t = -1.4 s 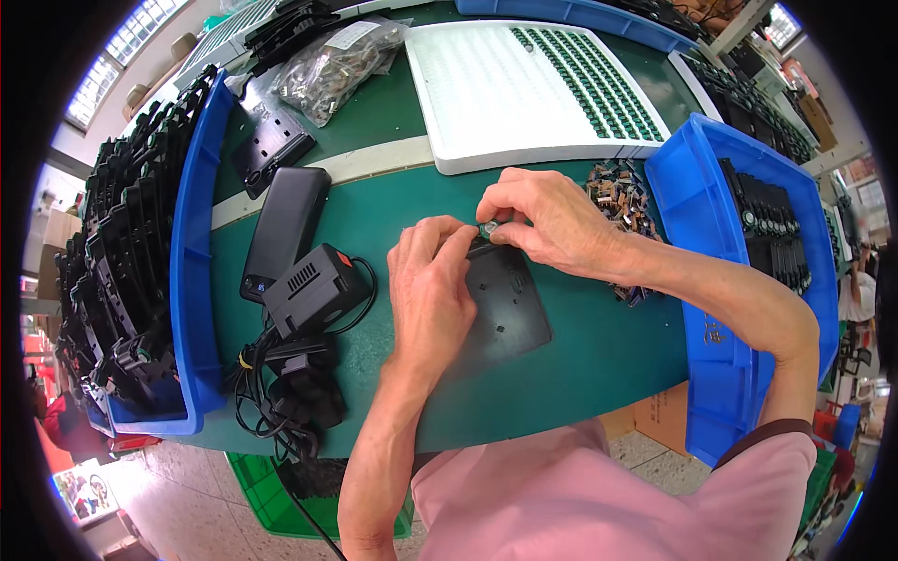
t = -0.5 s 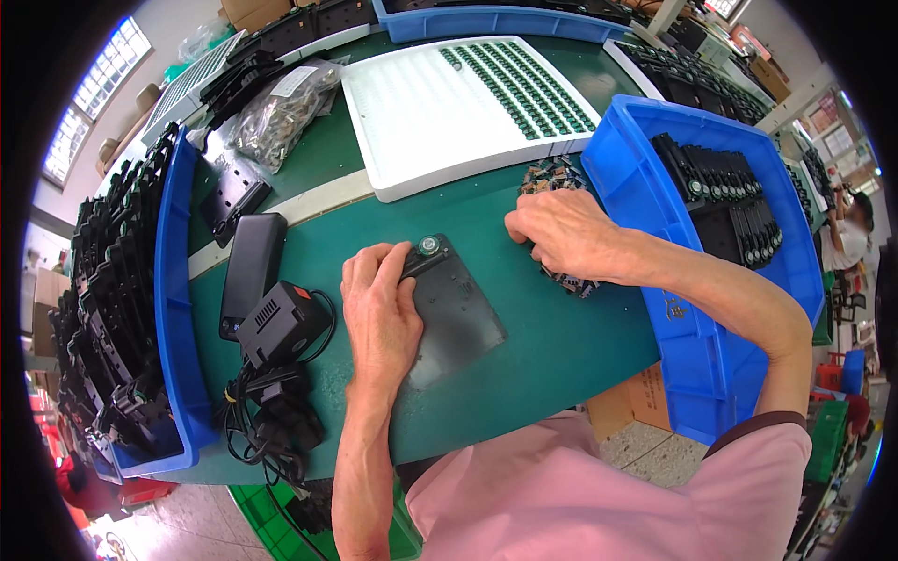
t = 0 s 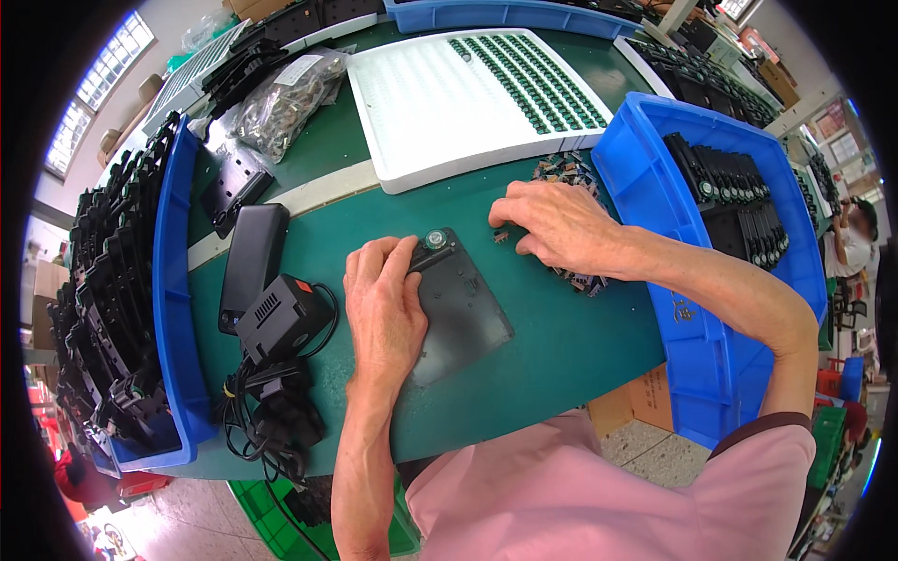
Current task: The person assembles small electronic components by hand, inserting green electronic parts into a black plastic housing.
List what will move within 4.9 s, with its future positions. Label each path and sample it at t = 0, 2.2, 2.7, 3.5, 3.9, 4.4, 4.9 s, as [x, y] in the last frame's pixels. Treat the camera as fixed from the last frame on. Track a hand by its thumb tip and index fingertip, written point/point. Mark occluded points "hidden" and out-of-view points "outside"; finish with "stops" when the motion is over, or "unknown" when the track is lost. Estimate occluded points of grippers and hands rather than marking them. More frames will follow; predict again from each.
small copper-colored connector strip: [501, 236] hidden [492, 268] hidden hidden [471, 282] [487, 294]
right hand: [527, 244]/[511, 227] [523, 274]/[513, 272] [512, 269]/[491, 259] [493, 282]/[472, 272] [496, 283]/[471, 277] [501, 263]/[481, 248] [476, 264]/[446, 232]

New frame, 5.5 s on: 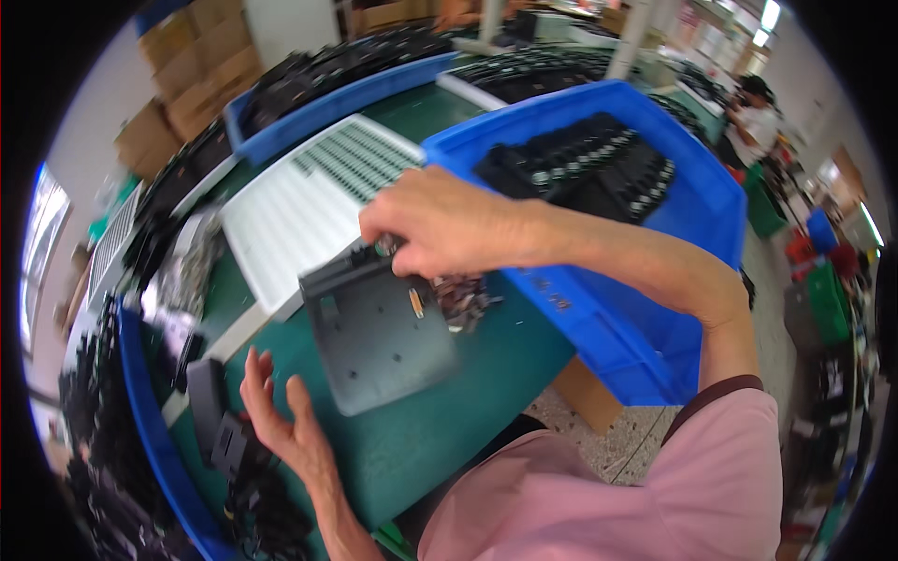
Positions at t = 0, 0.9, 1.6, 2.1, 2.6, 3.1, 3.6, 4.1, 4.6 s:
black plastic housing plate: [376, 330] [624, 223] [606, 215] [559, 222] stops
black plastic housing plate: [180, 351] [180, 351] [180, 351] [180, 351] [180, 351] [177, 347] [193, 324] [316, 369] [355, 374]
small round green circuit board: [389, 244] [640, 217] [627, 215] hidden hidden hidden hidden hidden hidden
small copper-colored connector strip: [415, 302] [613, 247] [598, 241] hidden hidden hidden hidden hidden hidden
left hand: [293, 380]/[252, 352] [320, 377]/[279, 348] [330, 380]/[287, 351] [374, 374]/[341, 335] [403, 372]/[374, 340] [400, 373]/[377, 338] [338, 366]/[244, 365] [330, 378]/[253, 357] [331, 388]/[302, 354]
right hand: [403, 259]/[380, 236] [642, 233]/[645, 216] [617, 233]/[631, 211] [633, 182]/[635, 164] [213, 331]/[193, 323] [214, 326]/[193, 334] [226, 342]/[228, 320] [320, 322]/[332, 310] [370, 333]/[361, 309]

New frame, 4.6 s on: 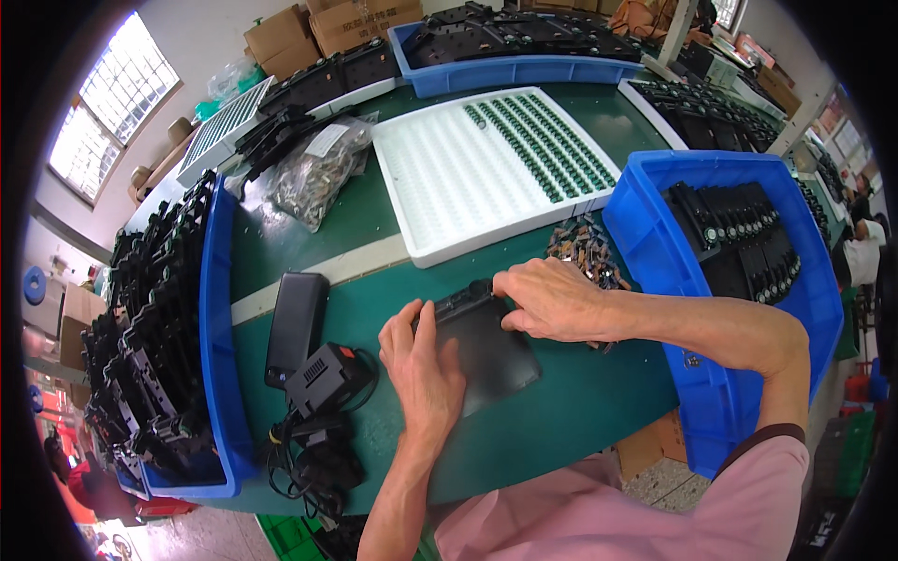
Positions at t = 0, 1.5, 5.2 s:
small round green circuit board: hidden [474, 269] [488, 301]
right hand: [508, 312]/[506, 285] [482, 274]/[471, 268] [510, 299]/[493, 294]

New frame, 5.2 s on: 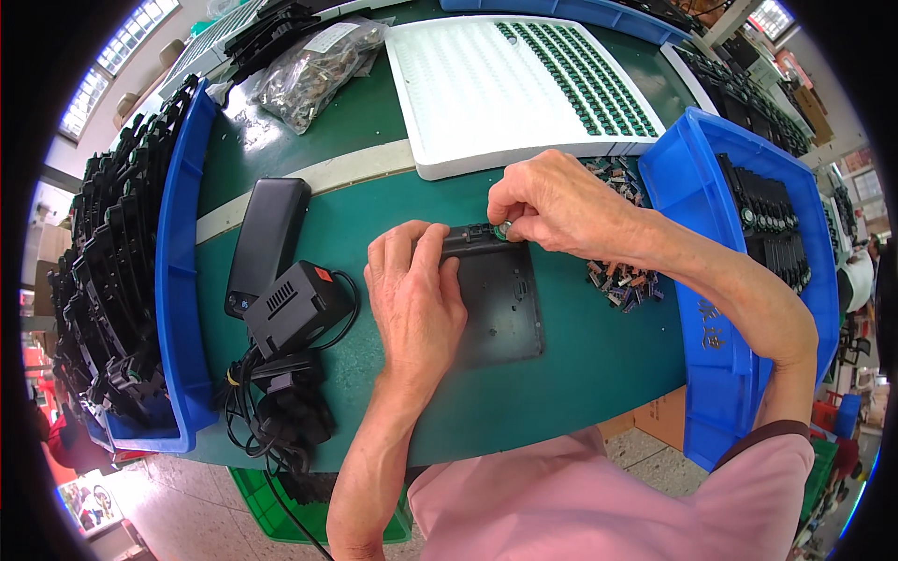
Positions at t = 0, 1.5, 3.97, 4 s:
right hand: [526, 231]/[507, 222] [588, 240]/[586, 227] [528, 274]/[515, 264] [527, 273]/[515, 262]

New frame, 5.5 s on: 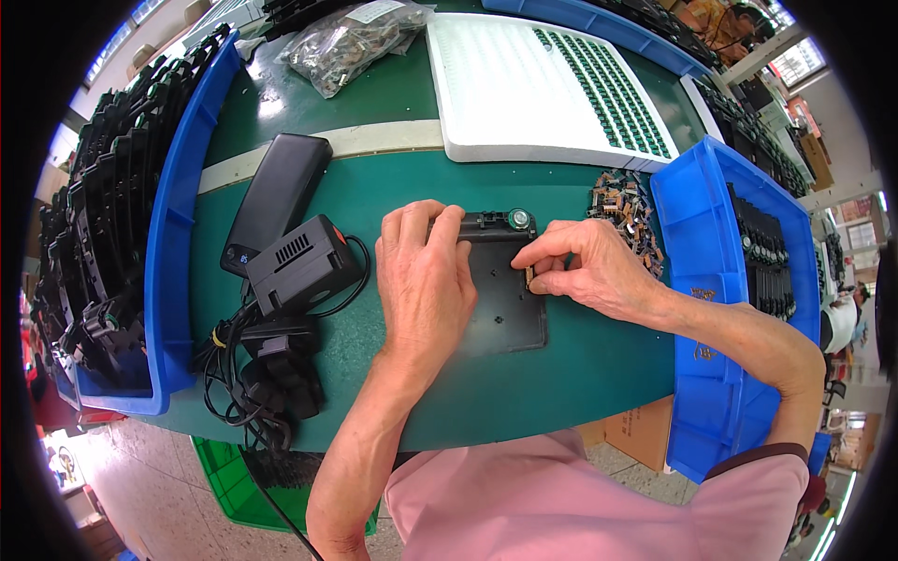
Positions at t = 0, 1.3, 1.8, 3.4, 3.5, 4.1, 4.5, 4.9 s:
black plastic housing plate: [494, 285] [501, 296] [521, 315] [516, 312] [516, 312] [576, 232] [779, 258] [735, 312]
small round green circuit board: [519, 219] [521, 225] [510, 244] hidden hidden hidden hidden [770, 336]
small copper-colored connector strip: [529, 276] [533, 283] [548, 284] [546, 291] [546, 290] [636, 239] [799, 297] [741, 343]
left hand: [455, 250]/[457, 217] [449, 245]/[458, 226] [464, 247]/[459, 239] [472, 274]/[471, 240] [472, 274]/[471, 240] [447, 240]/[423, 195] [468, 254]/[441, 211] [480, 263]/[454, 218]
right hand: [538, 289]/[520, 271] [541, 243]/[543, 218] [534, 256]/[514, 219] [527, 261]/[514, 223] [526, 263]/[517, 229] [656, 195]/[664, 163] [813, 278]/[820, 260] [760, 337]/[774, 323]

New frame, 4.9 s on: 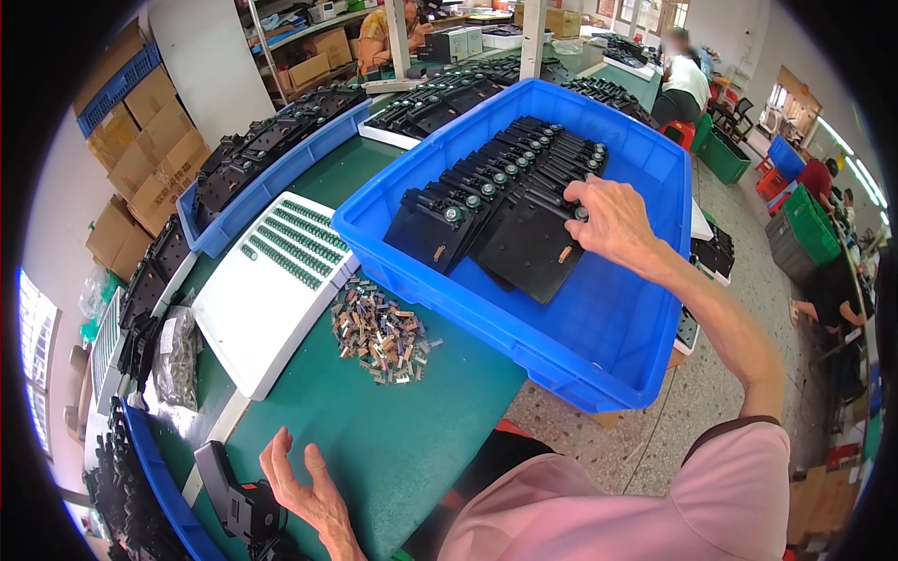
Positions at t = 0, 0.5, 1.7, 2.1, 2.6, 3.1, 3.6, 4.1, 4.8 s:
black plastic housing plate: [533, 243] [513, 250] [503, 259] [503, 260] [503, 260] [503, 260] [503, 260] [501, 261] [509, 253]
small round green circuit board: [581, 213] [556, 225] hidden [543, 238] [543, 238] [543, 238] [543, 238] [541, 239] [548, 225]
small copper-colored connector strip: [564, 254] [538, 263] [526, 275] [524, 275] [524, 275] [524, 275] [524, 275] [524, 275] [532, 260]
left hand: [309, 444]/[282, 432] [315, 445]/[287, 433] [321, 448]/[296, 435] [325, 445]/[299, 433] [322, 447]/[298, 432] [326, 448]/[302, 433] stops
right hand: [575, 226]/[575, 200] [553, 236]/[555, 215] [533, 240]/[544, 219] [566, 244]/[579, 244] [552, 247]/[557, 252] [556, 233]/[559, 240] [561, 233]/[562, 235] [525, 278]/[529, 289] [528, 246]/[531, 253]

